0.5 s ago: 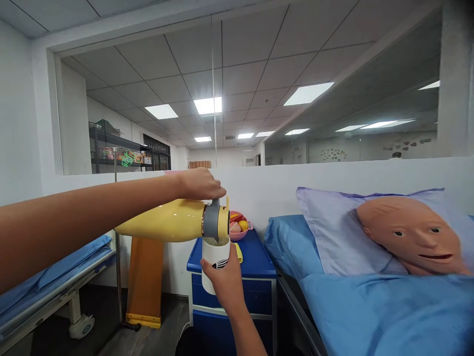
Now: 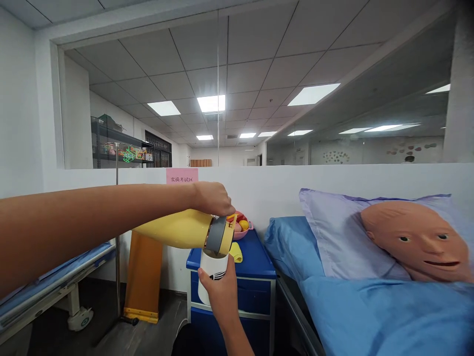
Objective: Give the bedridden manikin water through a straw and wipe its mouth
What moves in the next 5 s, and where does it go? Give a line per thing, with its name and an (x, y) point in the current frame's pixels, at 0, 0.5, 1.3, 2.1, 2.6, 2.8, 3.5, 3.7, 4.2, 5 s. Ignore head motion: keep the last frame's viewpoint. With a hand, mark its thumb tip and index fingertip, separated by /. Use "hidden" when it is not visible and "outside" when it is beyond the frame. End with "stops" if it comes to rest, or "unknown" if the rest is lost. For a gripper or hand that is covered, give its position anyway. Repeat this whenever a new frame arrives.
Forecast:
yellow thermos jug: (184, 229) (185, 223) (178, 220) (176, 220) (175, 220) (177, 224) (192, 238) (196, 239) (213, 219) (209, 223)
white cup with straw: (213, 275) (212, 271) (214, 270) (215, 271) (214, 274) (217, 276) (227, 284) (232, 284) (247, 297) (241, 290)
left hand: (220, 206)/(221, 210) (221, 202)/(222, 206) (218, 198)/(219, 201) (217, 194)/(218, 199) (218, 195)/(218, 200) (219, 199)/(220, 203) (232, 220)/(232, 223) (225, 211)/(228, 214) (209, 199)/(208, 200) (202, 208)/(201, 209)
right hand: (202, 267)/(217, 252) (202, 262)/(216, 249) (204, 260)/(217, 248) (204, 263)/(217, 250) (204, 264)/(216, 249) (206, 266)/(218, 251) (219, 273)/(228, 262) (225, 277)/(233, 270) (242, 288)/(249, 284) (235, 289)/(242, 281)

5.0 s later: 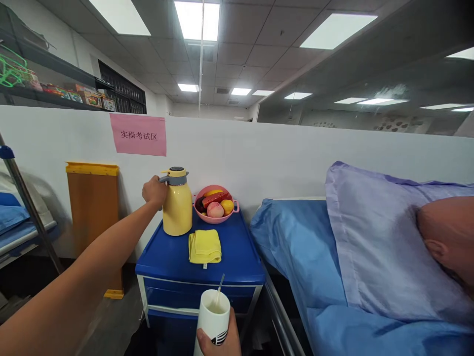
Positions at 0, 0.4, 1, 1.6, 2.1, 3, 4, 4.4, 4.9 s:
white cup with straw: (213, 324) (206, 321) (233, 323) (314, 354) outside outside outside outside outside
yellow cloth: (204, 246) (204, 246) (204, 237) (263, 293) outside outside outside outside outside
left hand: (162, 184)/(162, 186) (161, 190)/(156, 191) (208, 247)/(213, 238) (268, 290)/(271, 287) (439, 349)/(412, 327) outside outside stops
right hand: (202, 326)/(216, 304) (196, 325)/(210, 299) (225, 320)/(238, 304) outside/(312, 315) outside outside outside outside outside

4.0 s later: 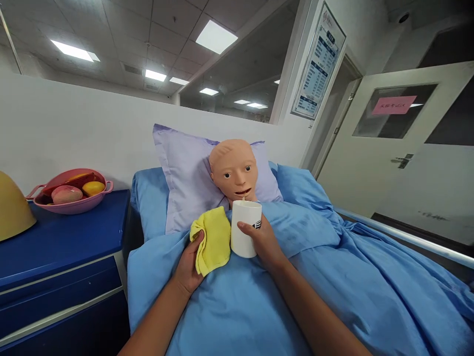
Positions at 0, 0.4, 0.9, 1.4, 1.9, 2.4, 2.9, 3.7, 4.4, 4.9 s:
white cup with straw: (246, 228) (250, 229) (255, 229) (255, 229) (254, 229) (254, 230) (256, 229) (270, 222) stops
yellow cloth: (212, 239) (212, 240) (212, 240) (212, 241) (212, 241) (212, 241) (216, 218) (252, 177) (244, 199) (255, 197)
left hand: (206, 232)/(215, 228) (206, 233)/(215, 228) (206, 234)/(214, 228) (206, 234)/(214, 229) (206, 234)/(214, 229) (205, 233)/(214, 229) (216, 216)/(211, 206) (259, 194)/(263, 183) (244, 212)/(254, 205) (246, 206)/(260, 191)
right hand: (237, 222)/(241, 210) (241, 222)/(244, 212) (247, 221)/(247, 211) (247, 222)/(247, 211) (246, 223)/(247, 211) (246, 223)/(247, 211) (247, 224)/(251, 206) (263, 211)/(272, 206) stops

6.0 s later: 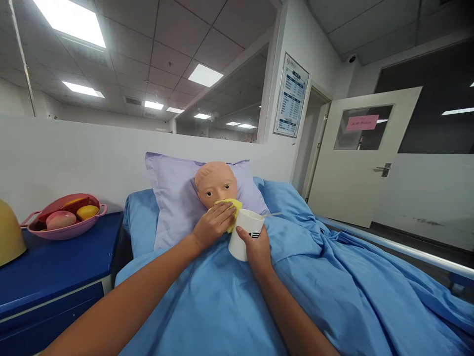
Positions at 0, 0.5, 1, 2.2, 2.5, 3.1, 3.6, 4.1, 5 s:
white cup with straw: (246, 235) (241, 237) (227, 247) (223, 251) stops
yellow cloth: (229, 212) (212, 231) (196, 243) (195, 245) stops
left hand: (231, 222)/(239, 215) (208, 230)/(211, 219) (191, 240)/(199, 235) stops
right hand: (237, 226)/(247, 219) (232, 230)/(242, 221) (217, 243)/(225, 228) (216, 242)/(219, 234) (217, 241)/(218, 233) (215, 243)/(217, 231) (215, 243)/(216, 235) (216, 241)/(217, 235) (218, 239)/(219, 233)

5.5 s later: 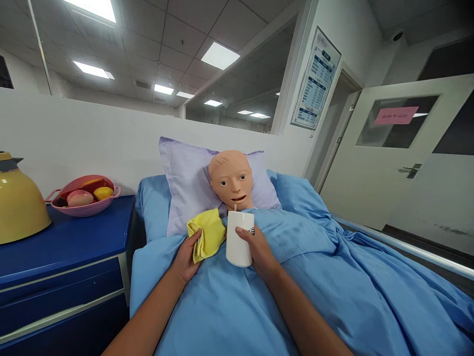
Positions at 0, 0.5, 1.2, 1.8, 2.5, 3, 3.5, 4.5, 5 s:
white cup with straw: (240, 238) (242, 235) (241, 237) (240, 237) (261, 229) stops
yellow cloth: (207, 233) (208, 234) (208, 235) (206, 237) (256, 188) (240, 202) (250, 197) (242, 210) (238, 209)
left hand: (203, 230)/(211, 225) (203, 230)/(210, 225) (203, 230)/(211, 225) (204, 233)/(210, 228) (246, 201)/(248, 187) (242, 218)/(250, 210) (241, 205)/(254, 197) (235, 215)/(249, 209) (239, 218)/(248, 212)
right hand: (236, 227)/(235, 222) (240, 224)/(238, 220) (235, 227)/(235, 222) (234, 228)/(238, 219) (256, 218)/(265, 214) (257, 218)/(263, 214) stops

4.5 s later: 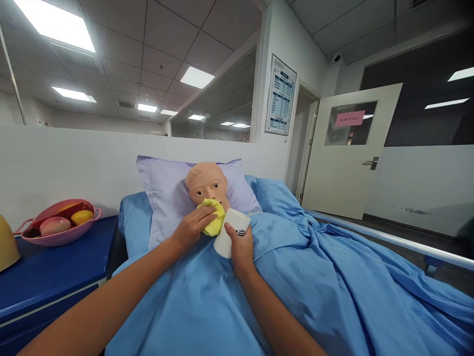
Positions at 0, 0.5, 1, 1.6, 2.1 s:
white cup with straw: (232, 233) (231, 234) (227, 234) (215, 245) (132, 277)
yellow cloth: (213, 217) (212, 216) (191, 232) (177, 267) (65, 296)
left hand: (208, 222)/(220, 215) (214, 224)/(221, 218) (185, 237)/(188, 226) (162, 259)/(173, 257) (52, 282)/(76, 280)
right hand: (226, 222)/(234, 218) (226, 222)/(234, 219) (221, 226)/(230, 220) (205, 245)/(213, 232) (118, 284)/(140, 268)

